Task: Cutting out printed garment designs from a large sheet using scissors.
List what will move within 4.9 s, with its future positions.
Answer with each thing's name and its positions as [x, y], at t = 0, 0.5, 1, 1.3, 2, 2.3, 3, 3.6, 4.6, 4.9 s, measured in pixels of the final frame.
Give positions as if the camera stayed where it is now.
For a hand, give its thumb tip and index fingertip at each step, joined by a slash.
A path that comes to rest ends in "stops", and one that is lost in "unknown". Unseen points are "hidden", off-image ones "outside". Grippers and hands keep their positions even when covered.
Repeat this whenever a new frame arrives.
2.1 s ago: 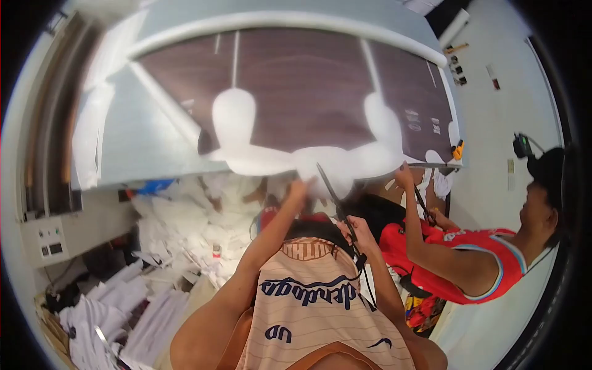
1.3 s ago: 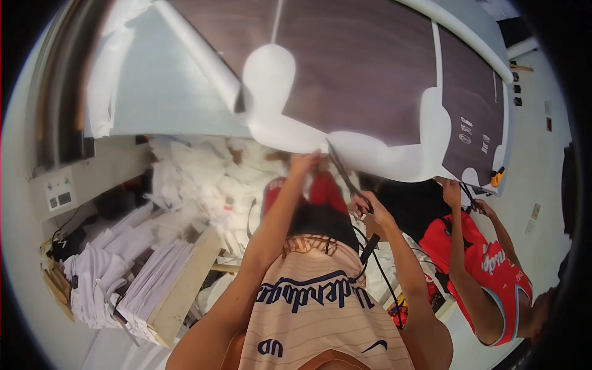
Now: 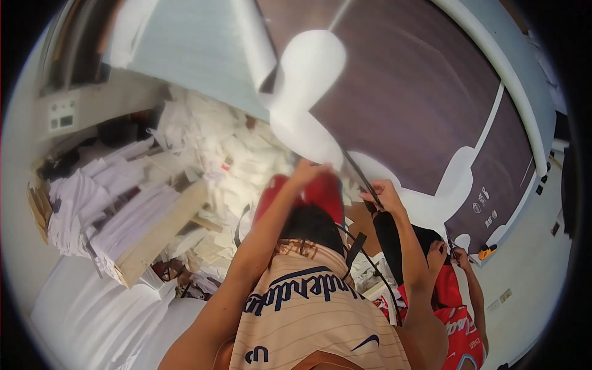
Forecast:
large black scissors: [363, 179] [346, 156] [342, 134] [330, 125] [313, 109] [301, 102] [281, 95] [250, 92] [215, 130] [197, 114]
large brown printed paper sheet: [402, 102] [400, 98] [401, 84] [391, 68] [382, 57] [376, 48] [366, 51] [360, 44] [271, 14] [252, 16]
long wavy white paper strip: [307, 137] [302, 137] [297, 128] [292, 127] [294, 127] [291, 127] [288, 127] [273, 129] hidden hidden
left hand: [330, 166]/[332, 162] [327, 167]/[329, 163] [275, 143]/[262, 136] [243, 92]/[228, 85] [243, 98]/[242, 97] [242, 99]/[242, 98] [242, 98]/[234, 102] [243, 99]/[236, 102] [169, 69]/[173, 72] [162, 68]/[166, 72]
right hand: [361, 195]/[368, 196] [344, 172]/[355, 176] [342, 146]/[351, 147] [336, 142]/[352, 141] [321, 124]/[338, 120] [312, 117]/[327, 113] [287, 107]/[304, 101] [255, 104]/[271, 98] [209, 144]/[216, 145] [196, 134]/[205, 136]

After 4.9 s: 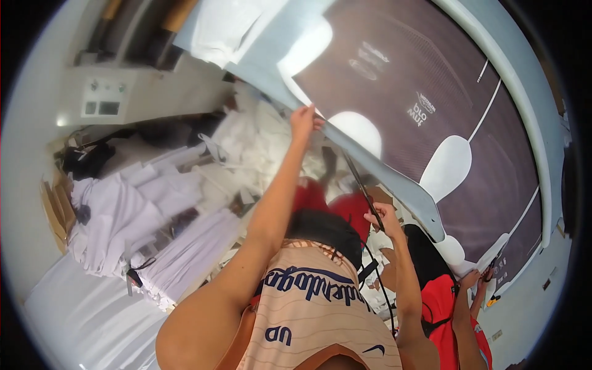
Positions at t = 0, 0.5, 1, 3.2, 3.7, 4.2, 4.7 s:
large black scissors: [364, 191] [340, 149] [337, 143] [276, 107] [272, 94] [275, 91] [293, 78]
large brown printed paper sheet: [467, 143] [467, 141] [469, 137] [460, 129] stops
left hand: [313, 104]/[316, 111] [309, 104]/[310, 112] [298, 95]/[302, 104] [291, 67]/[289, 71] stops
right hand: [364, 215]/[372, 219] [340, 166]/[347, 172] [334, 158]/[344, 166] [251, 114]/[253, 124] [251, 96]/[252, 101] [256, 91]/[254, 105] [276, 80]/[276, 89]

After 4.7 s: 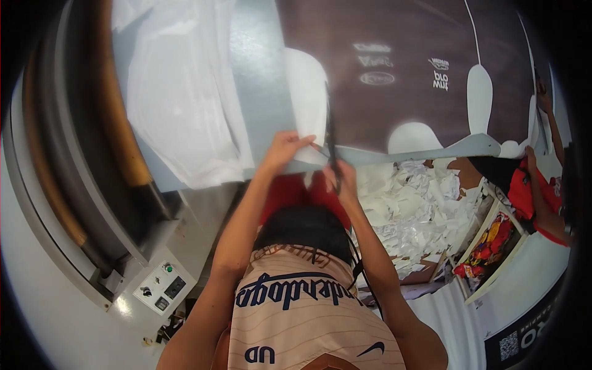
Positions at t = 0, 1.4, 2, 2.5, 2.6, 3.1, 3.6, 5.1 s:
large black scissors: [332, 148] [338, 105] [432, 213] [483, 171] [487, 161] [490, 154] [498, 134] [504, 78]
narrow curved white paper scrap: [309, 97] [296, 119] [278, 140] stops
left hand: [312, 138]/[313, 143] [303, 141]/[303, 147] [410, 190]/[399, 186] [481, 142]/[471, 143] [487, 135]/[479, 137] [490, 130]/[487, 135] [485, 131]/[484, 139] [484, 132]/[484, 143]
right hand: [322, 166]/[328, 172] [357, 137]/[379, 125] [423, 222]/[413, 232] [481, 180]/[474, 186] [485, 172]/[480, 178] [487, 166]/[486, 171] [496, 146]/[497, 151] [513, 89]/[516, 84]

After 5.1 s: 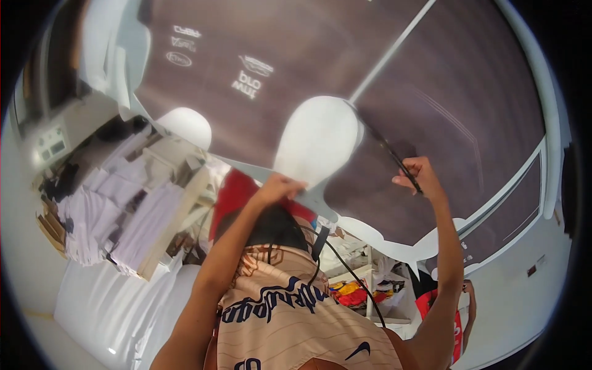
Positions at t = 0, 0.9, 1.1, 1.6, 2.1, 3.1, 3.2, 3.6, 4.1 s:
large black scissors: [393, 155] [395, 112] [392, 102] [373, 90] [363, 81] [326, 74] [320, 76] [295, 87] [280, 110]
right hand: [393, 179]/[408, 179] [410, 136]/[428, 118] [413, 125]/[427, 105] [404, 111]/[414, 81] [396, 94]/[399, 63] [354, 74]/[351, 43] [347, 78]/[344, 46] [320, 84]/[311, 49] [302, 104]/[290, 69]

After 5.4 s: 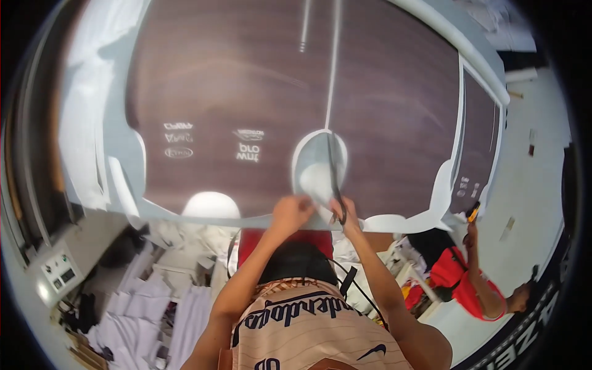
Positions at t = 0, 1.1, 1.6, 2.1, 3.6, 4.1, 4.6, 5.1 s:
large black scissors: [335, 185] [320, 170] [324, 157] [333, 108] [345, 21] [346, 5] [345, 12] outside
large brown printed paper sheet: [333, 102] [325, 114] [323, 111] [319, 95] [298, 80] [294, 77] stops
left hand: [313, 207]/[307, 201] [266, 211]/[267, 218] stops
right hand: [331, 197]/[331, 207] [308, 179]/[309, 190] [314, 168]/[320, 182] [322, 117]/[329, 134] [335, 24]/[338, 40] [336, 5]/[340, 22] [333, 12]/[338, 29] outside/[389, 2]

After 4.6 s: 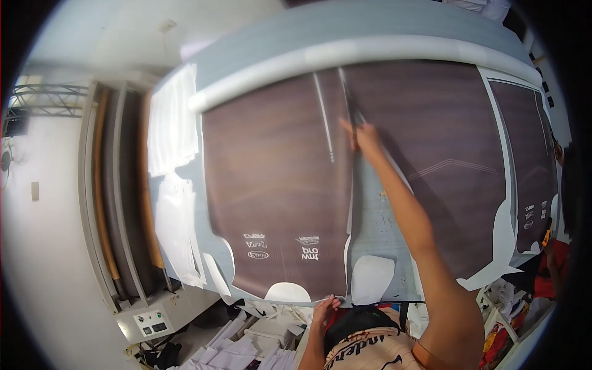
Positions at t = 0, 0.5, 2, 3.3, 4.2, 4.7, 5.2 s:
large black scissors: [352, 116] [380, 50] [353, 105] [382, 117] [371, 62] [362, 51] [361, 51]
large brown printed paper sheet: [342, 176] [345, 169] [346, 168] [346, 170] [357, 163] [353, 156] [353, 158]
right hand: [342, 122]/[353, 136] [375, 71]/[386, 75] [348, 109]/[355, 127] [374, 118]/[387, 132] [378, 64]/[394, 71] [369, 53]/[382, 57] [369, 52]/[378, 55]

